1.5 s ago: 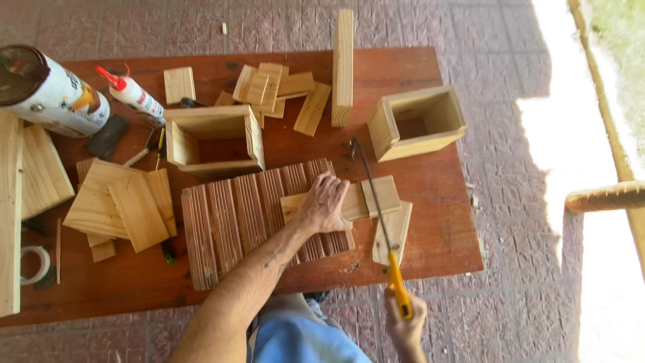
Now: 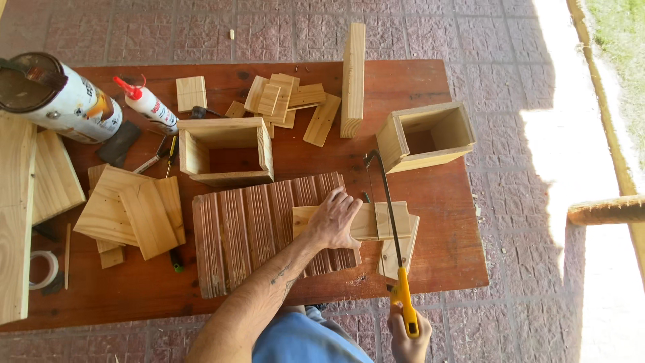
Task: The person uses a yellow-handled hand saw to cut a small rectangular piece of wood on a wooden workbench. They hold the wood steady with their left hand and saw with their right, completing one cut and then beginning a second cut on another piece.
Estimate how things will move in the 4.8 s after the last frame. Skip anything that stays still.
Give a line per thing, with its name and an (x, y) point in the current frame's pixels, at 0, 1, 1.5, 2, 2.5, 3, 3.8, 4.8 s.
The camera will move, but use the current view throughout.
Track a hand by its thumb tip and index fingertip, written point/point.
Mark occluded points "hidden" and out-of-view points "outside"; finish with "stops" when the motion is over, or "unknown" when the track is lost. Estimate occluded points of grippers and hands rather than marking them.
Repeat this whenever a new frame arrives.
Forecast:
yellow-handled hacksaw: (398, 257) (394, 232) (399, 261) (390, 222) (392, 223) (395, 258) (396, 256) (394, 248)
right hand: (394, 311)/(390, 328) (389, 283)/(384, 298) (394, 314)/(390, 332) (382, 268)/(380, 286) (384, 269)/(383, 290) (388, 308)/(388, 329) (388, 308)/(385, 325) (387, 299)/(378, 316)

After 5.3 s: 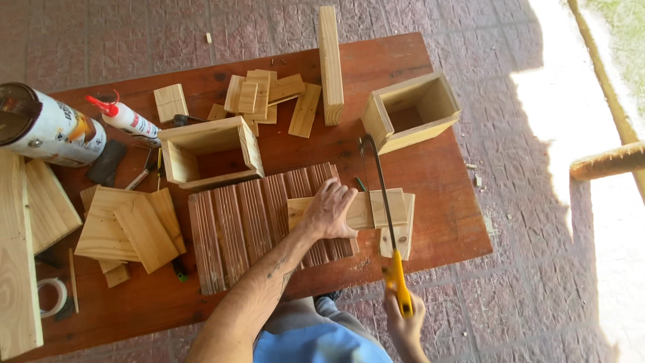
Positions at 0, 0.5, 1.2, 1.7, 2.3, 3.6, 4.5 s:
yellow-handled hacksaw: (393, 242) (387, 200) (385, 203) (392, 235) (388, 214) (381, 228) (393, 250)
right hand: (389, 291)/(386, 309) (382, 252)/(384, 267) (381, 252)/(380, 264) (389, 287)/(385, 302) (383, 266)/(387, 281) (380, 278)/(388, 299) (396, 303)/(405, 325)

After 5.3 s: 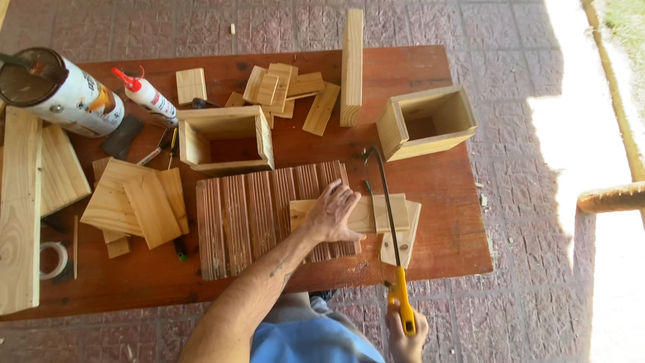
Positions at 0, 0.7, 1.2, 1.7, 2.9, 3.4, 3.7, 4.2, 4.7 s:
yellow-handled hacksaw: (397, 256) (397, 243) (393, 243) (388, 212) (390, 220) (397, 261) (399, 243) (395, 238) (394, 224)
right hand: (394, 305)/(389, 326) (387, 300)/(383, 314) (385, 295)/(387, 317) (381, 261)/(380, 278) (380, 269)/(386, 288) (394, 316)/(398, 338) (393, 295)/(389, 317) (389, 288)/(386, 308) (388, 274)/(387, 295)

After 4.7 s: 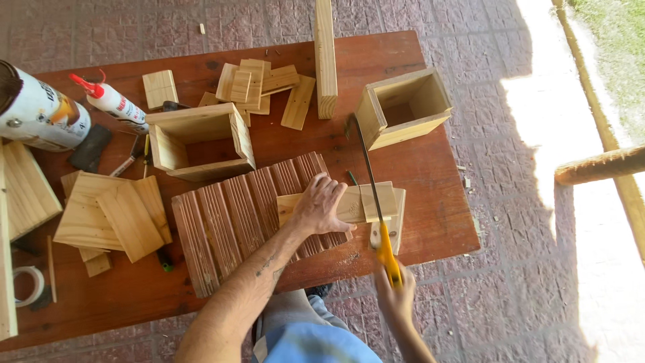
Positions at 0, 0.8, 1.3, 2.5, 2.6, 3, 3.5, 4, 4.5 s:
yellow-handled hacksaw: (379, 212) (386, 244) (376, 202) (382, 226) (380, 220) (383, 237) (373, 211) (390, 242) (385, 226)
right hand: (377, 262)/(378, 282) (388, 300)/(392, 321) (373, 248)/(377, 265) (375, 278)/(384, 297) (375, 273)/(379, 289) (381, 289)/(391, 310) (371, 258)/(379, 274) (389, 296)/(402, 320) (380, 281)/(386, 298)

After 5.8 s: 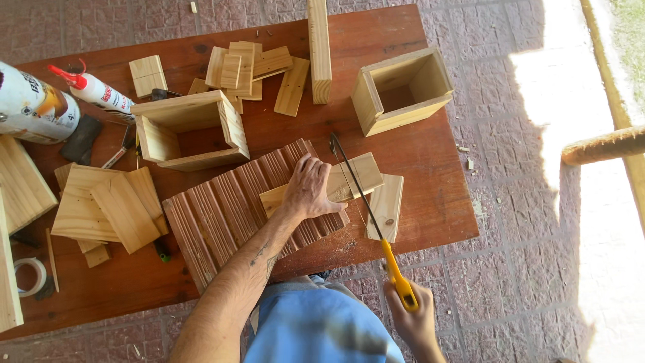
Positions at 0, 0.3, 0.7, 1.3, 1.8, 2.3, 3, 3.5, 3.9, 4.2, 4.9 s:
yellow-handled hacksaw: (379, 232) (367, 199) (380, 219) (385, 235) (389, 229) (450, 258) (448, 219) (441, 204) (437, 199) stops
rectangular pine board: (308, 193) (310, 194) (313, 196) (312, 194) (311, 198) (313, 195) (277, 208) (207, 263) (136, 300) (93, 292) (80, 238)
left hand: (347, 209)/(326, 172) (348, 216)/(332, 175) (353, 218)/(334, 176) (352, 216)/(333, 177) (351, 216)/(333, 176) (330, 190)/(348, 183) (280, 218)/(290, 204) (175, 263)/(172, 243) (100, 296)/(113, 284) (57, 294)/(62, 284) (149, 215)/(105, 206)
right hand: (387, 285)/(403, 308) (370, 254)/(379, 269) (379, 275)/(382, 293) (390, 294)/(397, 317) (389, 281)/(389, 298) (446, 309)/(442, 319) (434, 267)/(439, 282) (406, 247)/(418, 253) (401, 253)/(406, 239) (389, 227)/(398, 220) (328, 257)/(330, 249)

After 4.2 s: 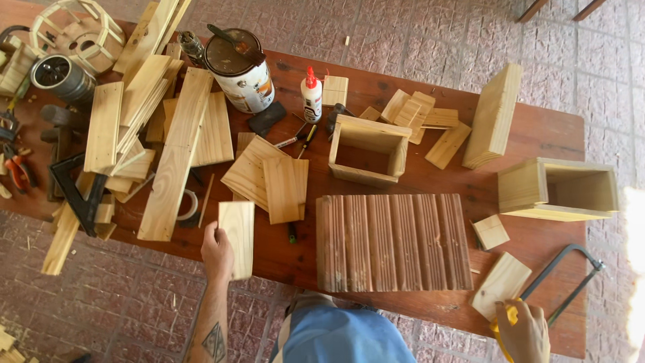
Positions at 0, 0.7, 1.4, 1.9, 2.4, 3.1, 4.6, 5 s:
ribbed red clay brick: (393, 243) (393, 243) (393, 243) (393, 243) (393, 243) (376, 243) (392, 231) (392, 231)
rectangular pine board: (235, 240) (240, 192) stops
rectangular pine board: (286, 190) (287, 188) (345, 207) (466, 267) (478, 253) (461, 256) (467, 264) (465, 265)
left hand: (218, 229)/(218, 222) (298, 198)/(266, 175) (330, 201)/(328, 192) (433, 254)/(422, 234) (421, 232)/(414, 219) (338, 236)/(317, 230) (469, 251)/(476, 221) (464, 257)/(469, 223)
right hand: (499, 305)/(506, 303) (453, 307)/(456, 300) (448, 286)/(447, 274) (495, 296)/(498, 271) (488, 269)/(477, 264) (473, 274)/(468, 274) (471, 281)/(468, 279) (473, 285)/(472, 277)

